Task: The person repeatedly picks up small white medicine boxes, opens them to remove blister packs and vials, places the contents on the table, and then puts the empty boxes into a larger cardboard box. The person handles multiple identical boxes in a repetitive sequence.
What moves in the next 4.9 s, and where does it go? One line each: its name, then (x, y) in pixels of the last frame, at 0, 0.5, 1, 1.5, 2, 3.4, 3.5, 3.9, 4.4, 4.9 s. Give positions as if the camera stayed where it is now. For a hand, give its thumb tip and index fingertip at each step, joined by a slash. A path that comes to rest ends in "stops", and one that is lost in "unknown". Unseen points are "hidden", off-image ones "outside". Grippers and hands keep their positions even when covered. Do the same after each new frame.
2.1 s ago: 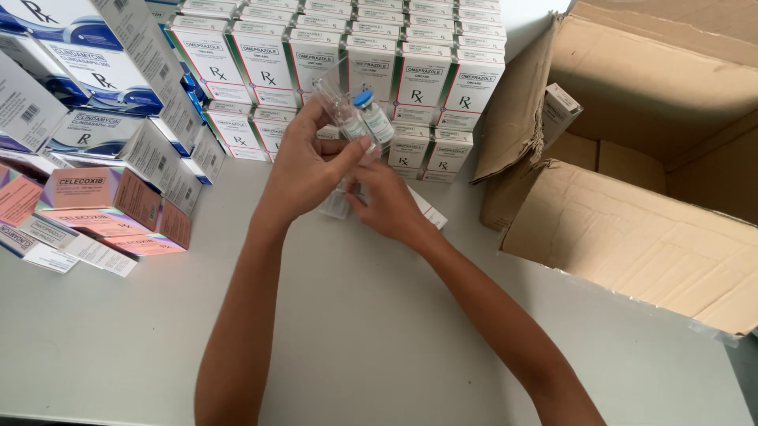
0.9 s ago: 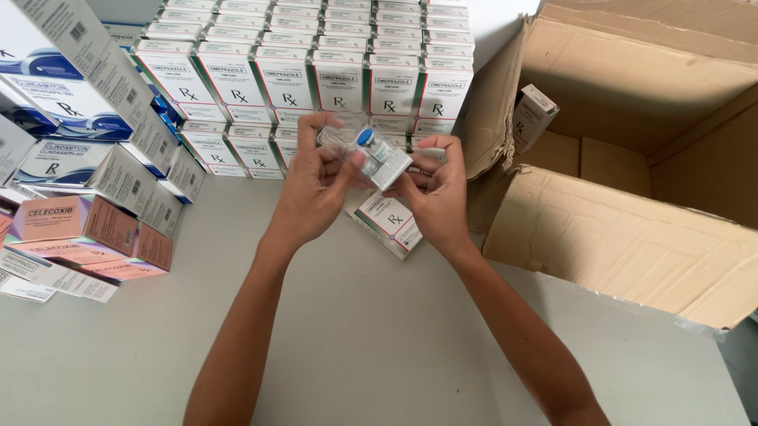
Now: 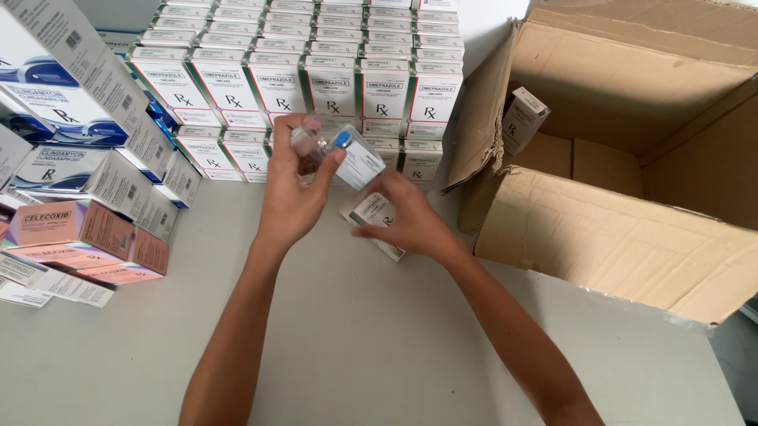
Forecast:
white omeprazole medicine box: (377, 219) (364, 207) (373, 199) (373, 189) (376, 191) (379, 203) (379, 203) (378, 202) (375, 200) (373, 198)
clear blister tray with blue-capped vial: (334, 150) (343, 157) (335, 155) (320, 136) (343, 151) hidden hidden hidden hidden hidden
folded white paper leaflet: (361, 167) (372, 169) (363, 169) (350, 155) hidden hidden hidden hidden hidden hidden
left hand: (343, 154)/(316, 127) (348, 157)/(326, 135) (339, 155)/(316, 129) (328, 144)/(298, 122) (348, 161)/(323, 136) (364, 189)/(371, 176) (366, 191)/(373, 178) (371, 195)/(376, 181) (362, 208)/(370, 198) (347, 202)/(367, 184)
right hand: (359, 235)/(370, 191) (358, 233)/(364, 169) (357, 217)/(376, 148) (356, 211)/(389, 155) (356, 211)/(392, 158) (353, 216)/(394, 176) (355, 215)/(395, 176) (355, 217)/(397, 176) (357, 217)/(400, 175) (351, 209)/(378, 177)

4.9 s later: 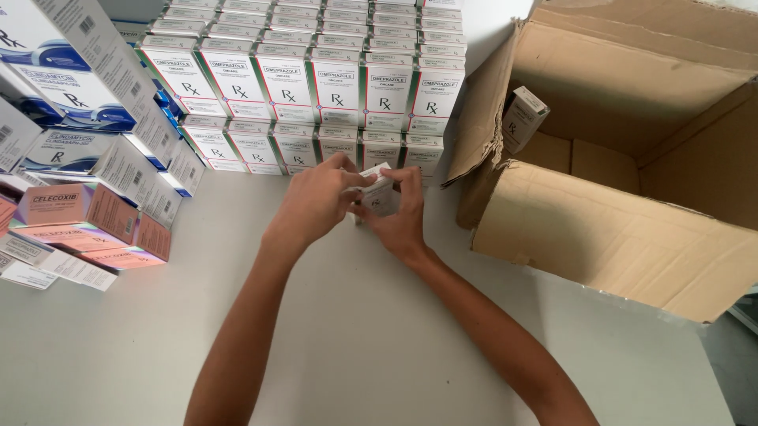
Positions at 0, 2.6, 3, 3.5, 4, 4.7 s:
white omeprazole medicine box: (522, 118) (522, 118) (541, 120) (564, 122) (658, 43) (359, 188)
left hand: (351, 197)/(372, 180) (611, 110)/(622, 94) (531, 116)/(535, 106) (546, 117)/(551, 103) (611, 48)/(608, 12) (340, 160)/(340, 151)
right hand: (355, 204)/(382, 173) (568, 95)/(566, 93) (548, 129)/(560, 133) (547, 143)/(550, 144) (610, 79)/(608, 62) (371, 171)/(357, 159)

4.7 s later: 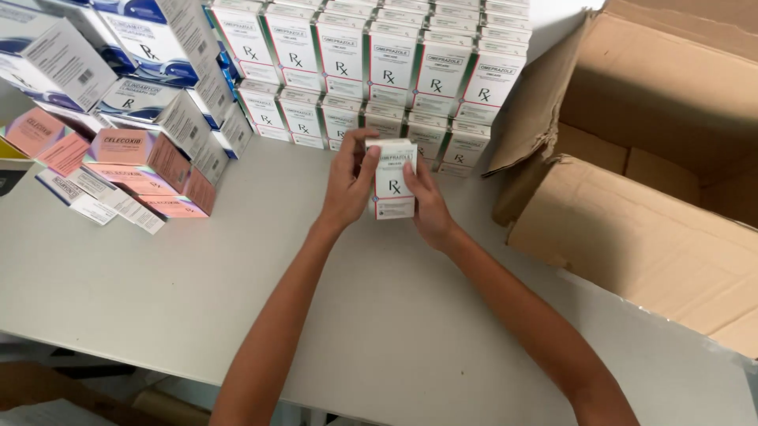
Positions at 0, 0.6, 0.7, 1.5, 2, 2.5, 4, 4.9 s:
white omeprazole medicine box: (393, 180) (410, 182) (411, 183) (420, 180) (406, 185) (400, 180) (411, 189) (423, 178)
left hand: (378, 148)/(380, 139) (389, 164)/(385, 153) (390, 165)/(388, 155) (398, 177)/(403, 147) (396, 176)/(402, 155) (385, 168)/(380, 158) (391, 189)/(399, 153) (373, 171)/(378, 165)
right hand: (409, 164)/(396, 149) (438, 170)/(416, 159) (437, 174)/(420, 156) (448, 169)/(431, 152) (387, 205)/(415, 157) (401, 187)/(416, 164) (408, 208)/(409, 161) (413, 197)/(421, 150)

